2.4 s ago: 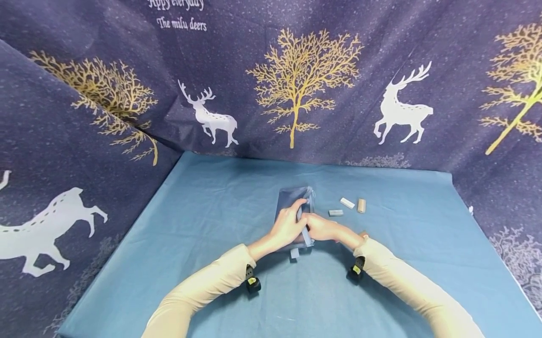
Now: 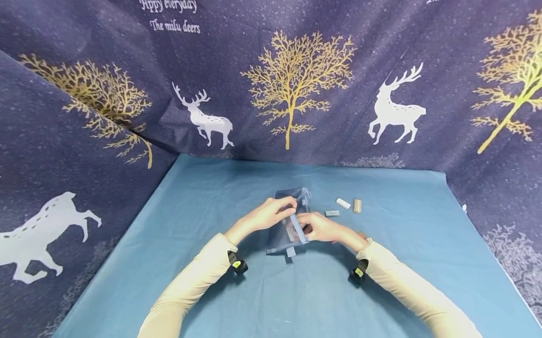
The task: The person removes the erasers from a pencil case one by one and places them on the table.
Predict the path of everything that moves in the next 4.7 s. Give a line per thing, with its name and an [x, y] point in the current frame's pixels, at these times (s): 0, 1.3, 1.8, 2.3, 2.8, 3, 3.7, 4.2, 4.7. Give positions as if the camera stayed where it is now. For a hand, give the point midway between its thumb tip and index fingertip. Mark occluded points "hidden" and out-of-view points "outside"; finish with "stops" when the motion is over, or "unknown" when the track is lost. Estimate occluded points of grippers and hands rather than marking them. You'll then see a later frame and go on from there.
cream white eraser: hidden [305, 226] [311, 227] [314, 227] [317, 226] [318, 226] [321, 228] [324, 231] [321, 236]
right hand: [293, 234] [306, 230] [312, 229] [315, 229] [318, 228] [320, 229] [322, 231] [324, 233] [321, 238]

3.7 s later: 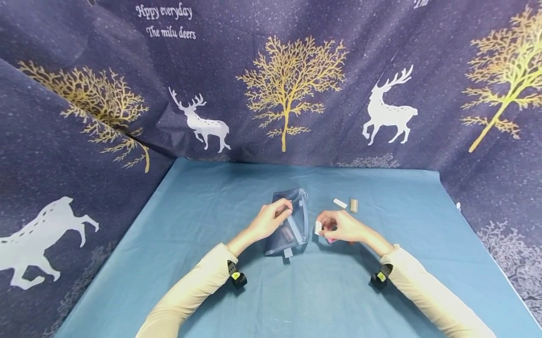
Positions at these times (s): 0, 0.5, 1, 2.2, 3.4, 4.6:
cream white eraser: [318, 228] [321, 231] [317, 236] [317, 239] stops
right hand: [318, 231] [321, 233] [318, 238] [316, 236] [308, 226] [298, 232]

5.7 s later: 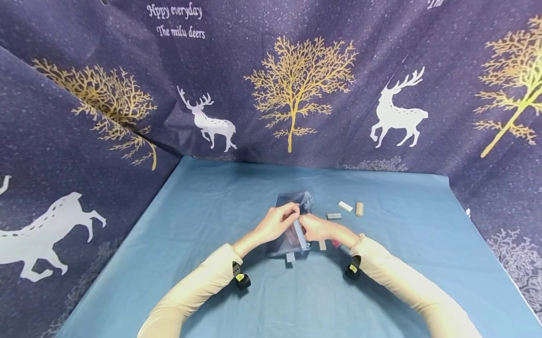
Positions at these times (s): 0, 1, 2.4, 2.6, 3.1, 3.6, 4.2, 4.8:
pale pink and white eraser: hidden hidden [311, 229] [312, 229] [314, 227] [317, 227] [321, 227] [327, 227]
right hand: [302, 237] [298, 236] [310, 229] [310, 228] [312, 227] [314, 227] [319, 228] [326, 227]

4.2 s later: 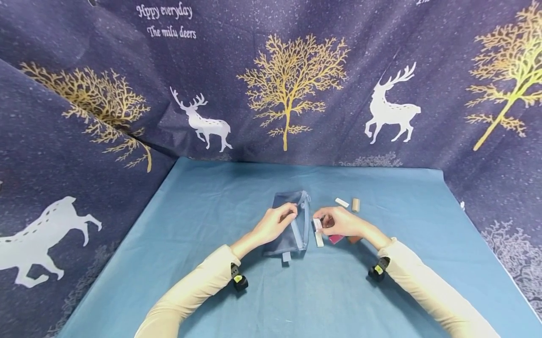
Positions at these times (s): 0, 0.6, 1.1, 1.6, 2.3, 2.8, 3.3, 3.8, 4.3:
pale pink and white eraser: [318, 224] [323, 224] [325, 223] [330, 223] [336, 221] [339, 221] [343, 221] [348, 220] [351, 222]
right hand: [316, 225] [322, 225] [324, 224] [328, 223] [334, 221] [338, 221] [341, 222] [347, 220] [351, 223]

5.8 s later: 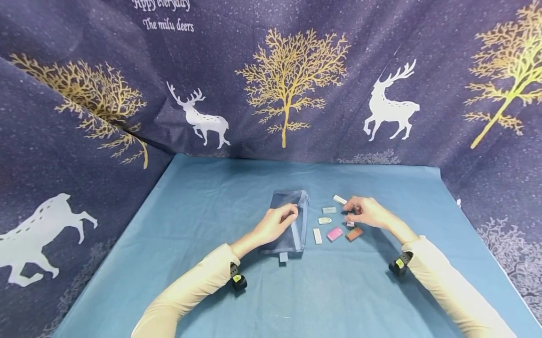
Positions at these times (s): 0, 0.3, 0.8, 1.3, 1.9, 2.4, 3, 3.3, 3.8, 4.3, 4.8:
right hand: [345, 214] [341, 212] [336, 211] [326, 212] [314, 214] [304, 217] [296, 223] [294, 226] [285, 225] [284, 225] [294, 226]

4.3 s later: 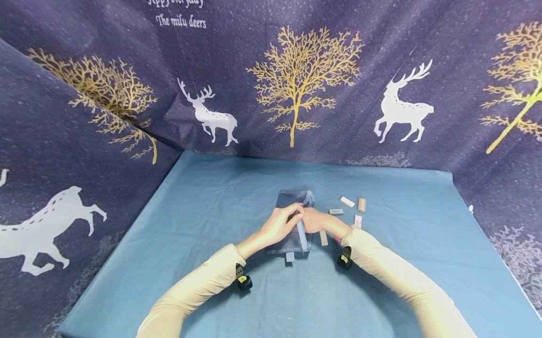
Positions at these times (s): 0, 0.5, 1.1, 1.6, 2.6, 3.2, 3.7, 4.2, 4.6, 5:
white eraser: hidden hidden [305, 215] [308, 216] [313, 215] [318, 215] [321, 215] [324, 216] [326, 216] [330, 215]
right hand: [291, 225] [300, 226] [303, 218] [305, 218] [312, 216] [317, 216] [320, 217] [322, 217] [325, 217] [328, 217]

